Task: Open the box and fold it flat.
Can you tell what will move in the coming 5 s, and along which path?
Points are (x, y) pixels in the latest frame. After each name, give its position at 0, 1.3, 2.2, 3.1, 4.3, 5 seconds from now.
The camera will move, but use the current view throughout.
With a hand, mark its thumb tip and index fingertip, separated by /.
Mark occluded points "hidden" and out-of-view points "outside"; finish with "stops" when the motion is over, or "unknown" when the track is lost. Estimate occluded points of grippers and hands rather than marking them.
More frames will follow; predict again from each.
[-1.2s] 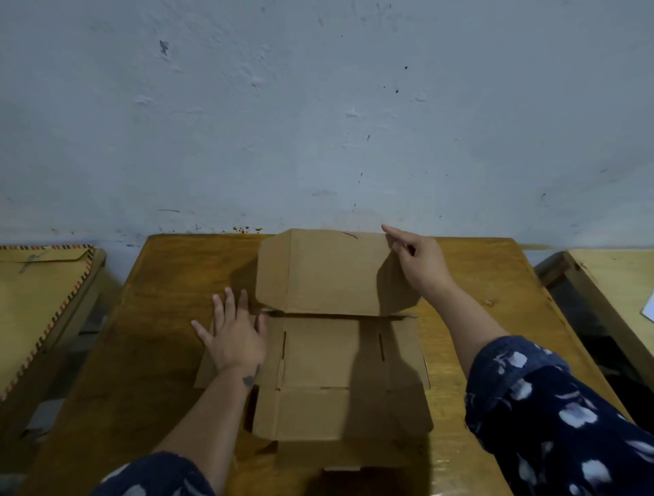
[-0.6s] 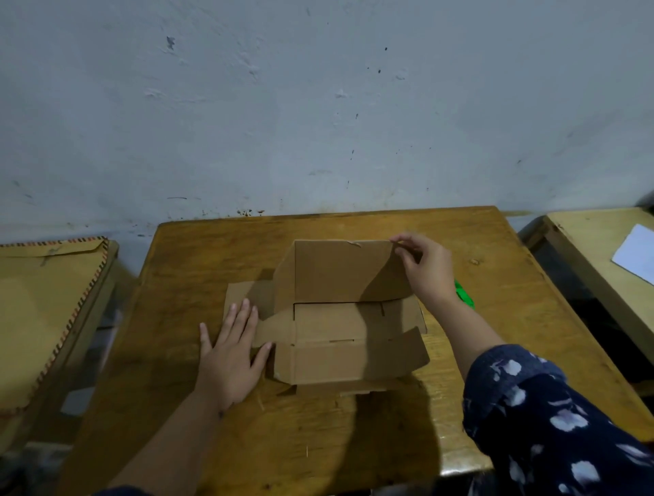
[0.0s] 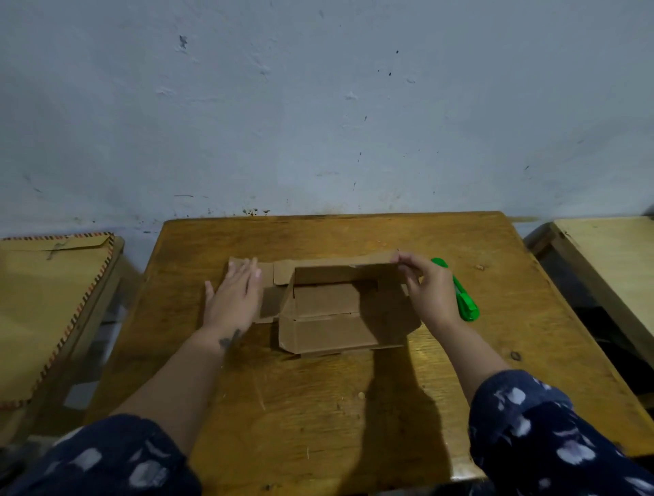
brown cardboard box: (327, 302) (323, 303) (325, 301) (311, 303) stops
left hand: (258, 268)/(255, 255) (298, 314)/(296, 283) (311, 326)/(296, 281) (310, 325)/(297, 281) (246, 315)/(218, 287) (251, 303)/(247, 290)
right hand: (404, 268)/(393, 258) (390, 342)/(397, 310) (414, 300)/(419, 292) (363, 316)/(358, 299) (356, 313)/(356, 283) (357, 313)/(357, 282)

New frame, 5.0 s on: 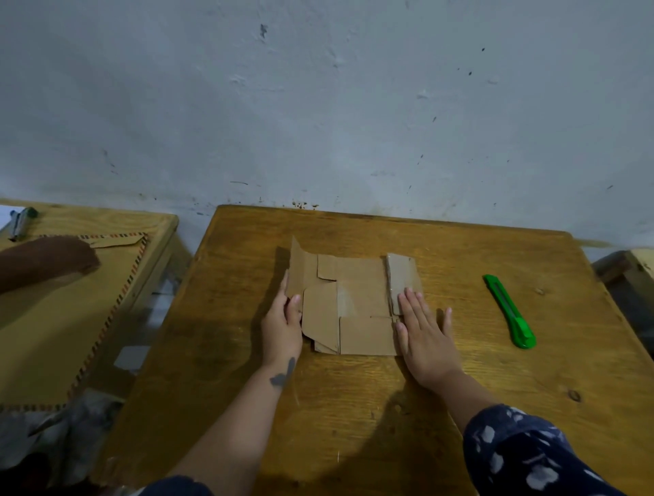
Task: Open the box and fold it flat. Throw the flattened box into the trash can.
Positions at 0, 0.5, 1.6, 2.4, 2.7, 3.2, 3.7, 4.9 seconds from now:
brown cardboard box: (352, 304) (361, 302) (384, 297) (378, 300) (379, 300) (378, 301) (392, 319) outside
left hand: (295, 296)/(291, 282) (318, 292)/(325, 313) (395, 312)/(376, 279) (377, 294)/(370, 267) (375, 296)/(370, 267) (376, 295)/(371, 267) (379, 313)/(360, 287) outside
right hand: (402, 322)/(403, 290) (402, 322)/(403, 290) (406, 305)/(406, 278) (392, 297)/(388, 269) (390, 297)/(387, 271) (390, 296)/(395, 266) (413, 314)/(413, 288) outside

